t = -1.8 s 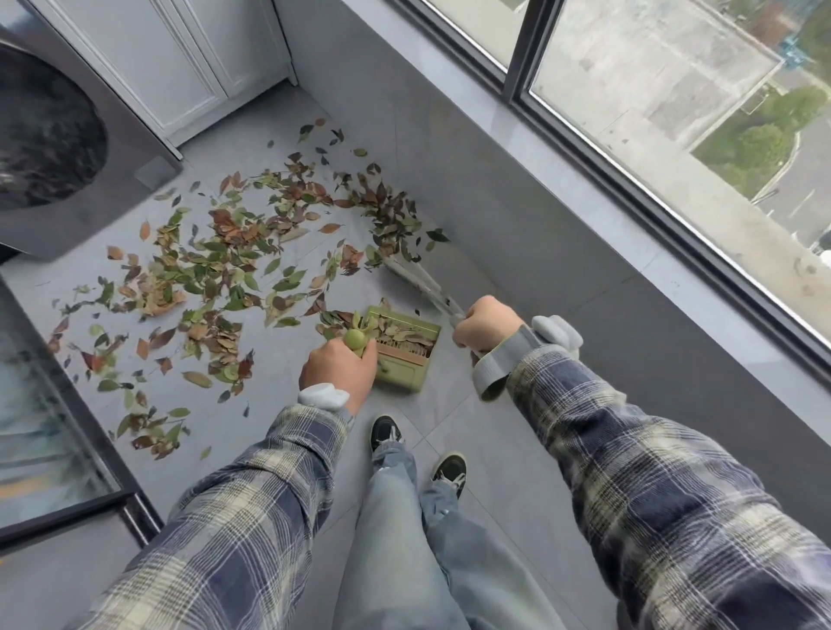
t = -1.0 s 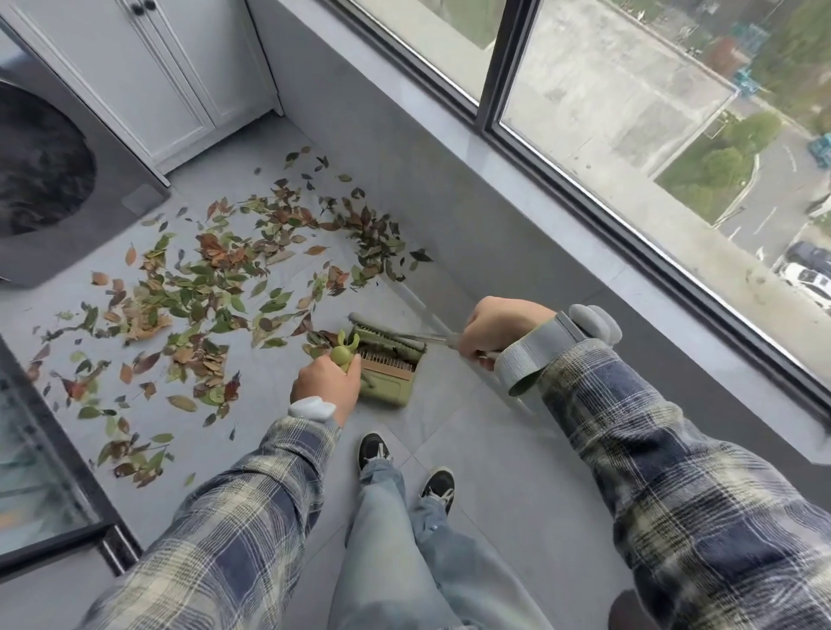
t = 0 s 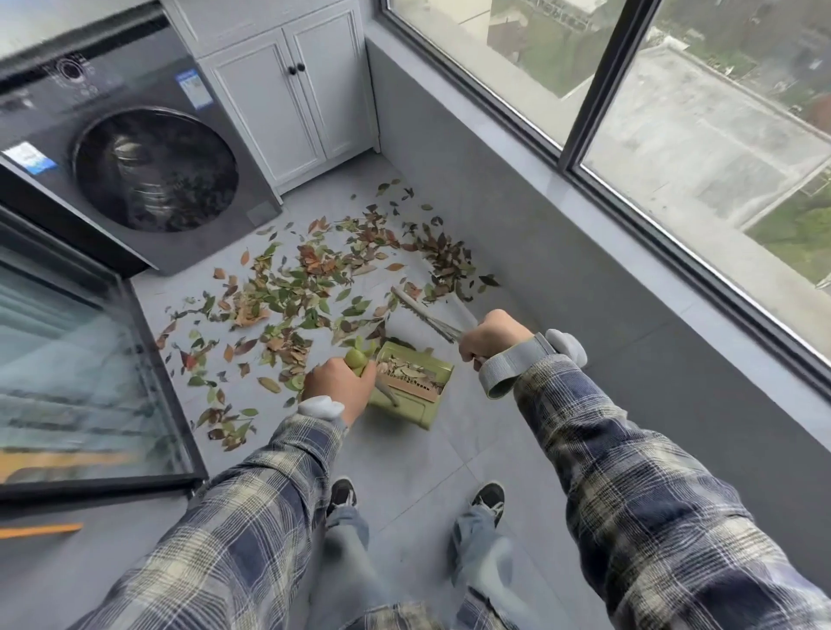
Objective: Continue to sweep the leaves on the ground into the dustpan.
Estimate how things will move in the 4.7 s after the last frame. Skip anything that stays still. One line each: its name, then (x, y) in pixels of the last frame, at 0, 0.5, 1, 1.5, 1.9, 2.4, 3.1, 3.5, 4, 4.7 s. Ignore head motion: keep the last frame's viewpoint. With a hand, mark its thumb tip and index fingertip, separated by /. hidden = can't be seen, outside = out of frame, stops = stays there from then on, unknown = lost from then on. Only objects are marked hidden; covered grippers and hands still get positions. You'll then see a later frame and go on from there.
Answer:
green long-handled dustpan: (408, 384) (295, 394) (286, 374) (285, 364) (293, 371) (294, 365) (290, 363) (293, 363) (290, 361) (293, 368)
gray broom: (428, 318) (312, 333) (306, 316) (304, 316) (287, 342) (320, 303) (302, 331) (299, 306) (307, 316) (315, 339)
left hand: (370, 361)/(350, 387) (266, 379)/(249, 394) (267, 367)/(253, 383) (276, 355)/(252, 369) (277, 354)/(259, 371) (274, 353)/(256, 370) (278, 355)/(254, 366) (278, 353)/(257, 370) stops
right hand: (475, 355)/(474, 350) (340, 373)/(343, 373) (323, 369)/(329, 369) (323, 353)/(335, 352) (320, 360)/(329, 363) (346, 340)/(352, 344) (335, 357)/(340, 362) (331, 342)/(335, 341) (318, 371)/(319, 365) (337, 375)/(344, 382)

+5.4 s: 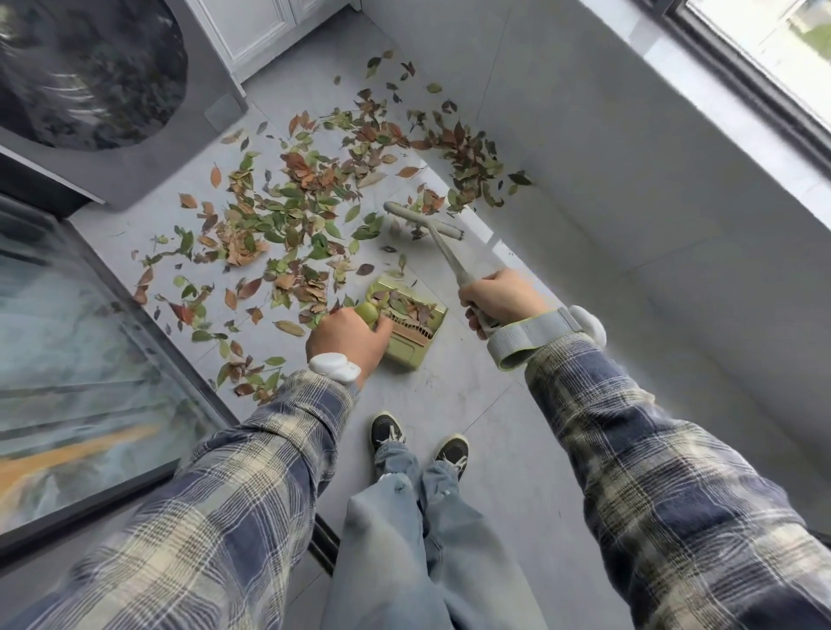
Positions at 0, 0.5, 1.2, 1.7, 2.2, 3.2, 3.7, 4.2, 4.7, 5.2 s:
green long-handled dustpan: (406, 323) (407, 324) (406, 329) (406, 339) (399, 333) (460, 195) (463, 162) (447, 159) stops
gray broom: (432, 234) (428, 265) (432, 256) (433, 322) (448, 292) (501, 77) (489, 51) (458, 77) (465, 77) (474, 45)
left hand: (378, 313)/(358, 336) (379, 311)/(357, 334) (378, 313)/(357, 338) (377, 319)/(354, 343) (372, 325)/(347, 348) (429, 188)/(407, 220) (426, 173)/(411, 193) (422, 168)/(406, 191) (425, 159)/(409, 184) (424, 159)/(407, 177)
right hand: (467, 306)/(469, 310) (462, 303)/(464, 302) (471, 300)/(477, 308) (503, 350)/(508, 356) (535, 315)/(549, 327) (543, 129)/(549, 137) (535, 102)/(533, 108) (501, 123)/(500, 131) (521, 86)/(523, 97) (511, 111)/(508, 126)

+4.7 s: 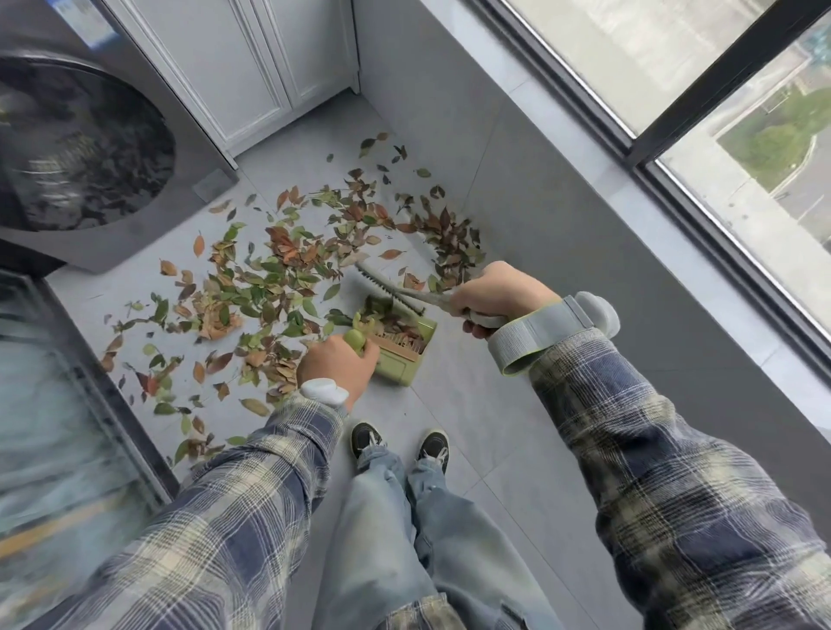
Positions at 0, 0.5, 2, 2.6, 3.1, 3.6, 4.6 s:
green long-handled dustpan: (395, 343) (389, 341) (387, 340) (387, 340) (389, 339) (398, 356) (469, 328)
gray broom: (403, 291) (420, 245) (419, 283) (406, 251) (407, 308) (434, 312) (521, 275)
left hand: (369, 340)/(350, 366) (368, 338)/(346, 364) (368, 340)/(349, 362) (368, 337)/(348, 361) (366, 337)/(348, 361) (373, 353)/(354, 384) (446, 313)/(420, 330)
right hand: (456, 310)/(461, 312) (452, 315)/(452, 321) (458, 344)/(461, 349) (452, 299)/(453, 300) (458, 342)/(464, 345) (493, 333)/(500, 338) (559, 343)/(554, 349)

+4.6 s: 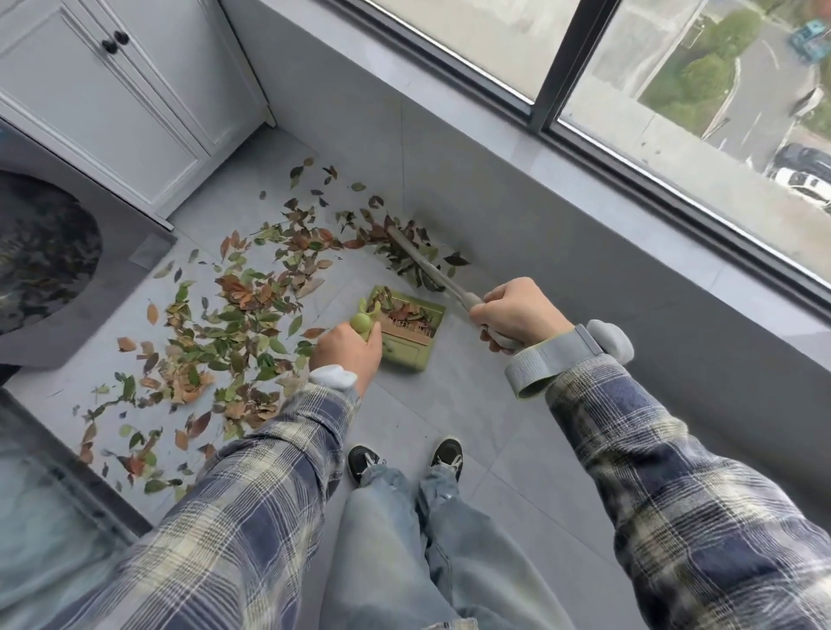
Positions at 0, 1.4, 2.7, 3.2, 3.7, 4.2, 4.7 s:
green long-handled dustpan: (403, 330) (417, 306) (415, 310) (414, 306) stops
gray broom: (428, 266) (436, 253) (434, 271) (437, 224) (447, 241) (429, 231) (397, 253)
bunch of green and brown leaves: (413, 257) (413, 257) (415, 287) stops
left hand: (375, 322)/(355, 345) (386, 293)/(368, 317) stops
right hand: (482, 323)/(482, 330) (491, 258)/(498, 264) (464, 269)/(473, 261) (475, 235)/(472, 237) (459, 300)/(463, 295) (461, 265)/(465, 270) (456, 311)/(447, 301)

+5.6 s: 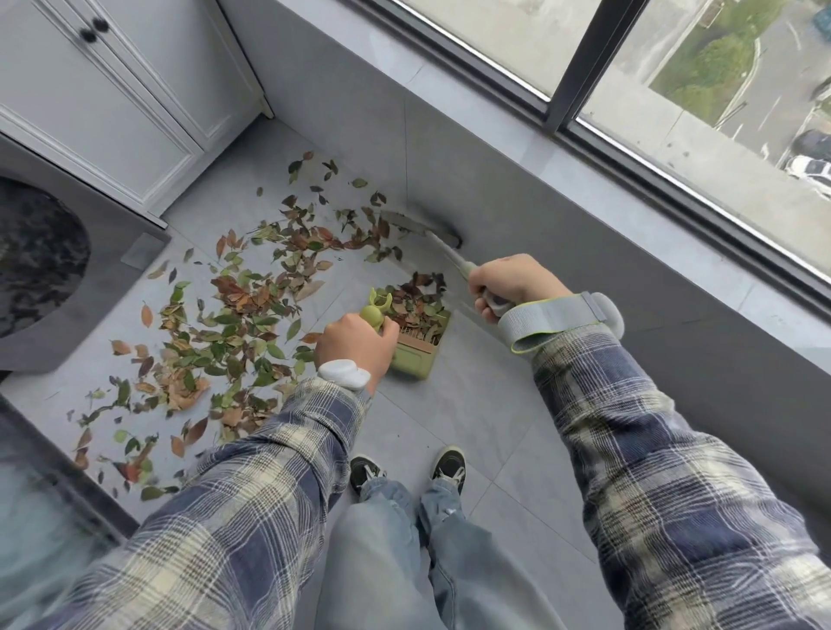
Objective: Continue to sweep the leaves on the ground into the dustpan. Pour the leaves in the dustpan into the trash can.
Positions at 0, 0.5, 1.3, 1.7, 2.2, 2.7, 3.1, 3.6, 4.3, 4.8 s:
green long-handled dustpan: (414, 338) (414, 339) (409, 353) (412, 374) (413, 428) (372, 530) outside outside outside outside
gray broom: (435, 240) (430, 283) (428, 305) (440, 370) (474, 386) (412, 534) outside outside hidden hidden
bunch of green and brown leaves: (417, 308) (420, 315) (413, 331) (415, 359) (419, 405) (392, 508) outside outside outside outside
left hand: (383, 316)/(365, 343) (381, 317)/(364, 346) (383, 334)/(363, 356) (379, 363)/(356, 383) (366, 394)/(342, 432) (329, 456)/(304, 476) (333, 607)/(292, 601) outside outside unknown
right hand: (476, 296)/(475, 293) (499, 294)/(500, 289) (460, 401)/(467, 387) (516, 422)/(519, 414) (592, 462)/(608, 485) outside outside outside unknown

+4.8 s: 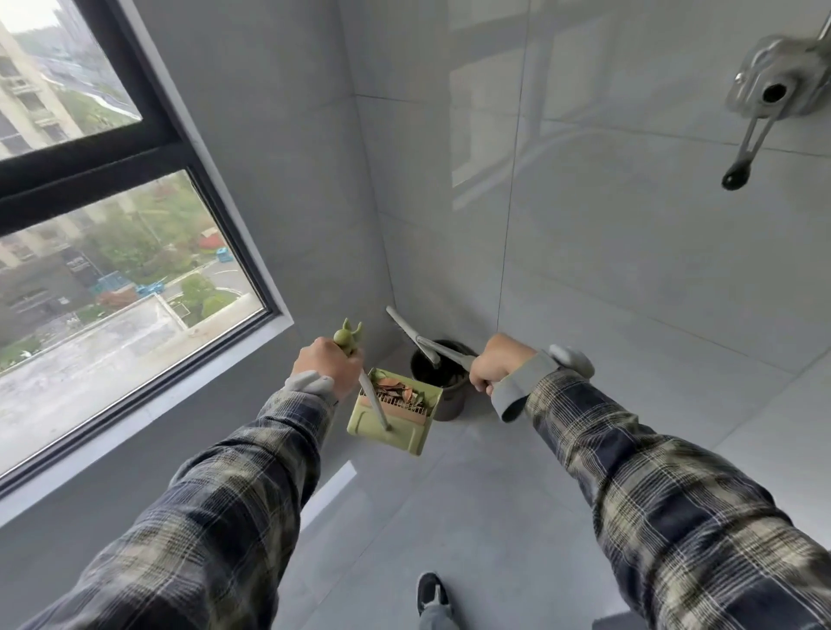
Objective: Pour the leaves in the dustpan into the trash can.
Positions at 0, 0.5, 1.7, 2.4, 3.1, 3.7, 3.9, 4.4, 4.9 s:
green long-handled dustpan: (395, 412) (401, 328) (451, 307) (451, 292) (457, 292) (457, 284) (457, 287) (457, 283) (456, 291)
gray broom: (423, 342) (421, 282) (475, 280) (493, 283) (507, 288) stops
bunch of green and brown leaves: (400, 394) (409, 314) (464, 302) (468, 288) (479, 294) (480, 301) (482, 308) (485, 321) (485, 321)
left hand: (354, 348)/(343, 368) (375, 275)/(365, 290) (442, 286)/(426, 291) (457, 304)/(443, 306) (460, 293)/(445, 297) (464, 298)/(449, 301) stops
right hand: (487, 386)/(487, 381) (477, 323)/(476, 316) (521, 316)/(522, 310) (536, 322)/(540, 316) (550, 324)/(553, 317) (552, 327)/(556, 320) (550, 328)/(556, 321) (556, 327)/(560, 319) (549, 325)/(555, 319)

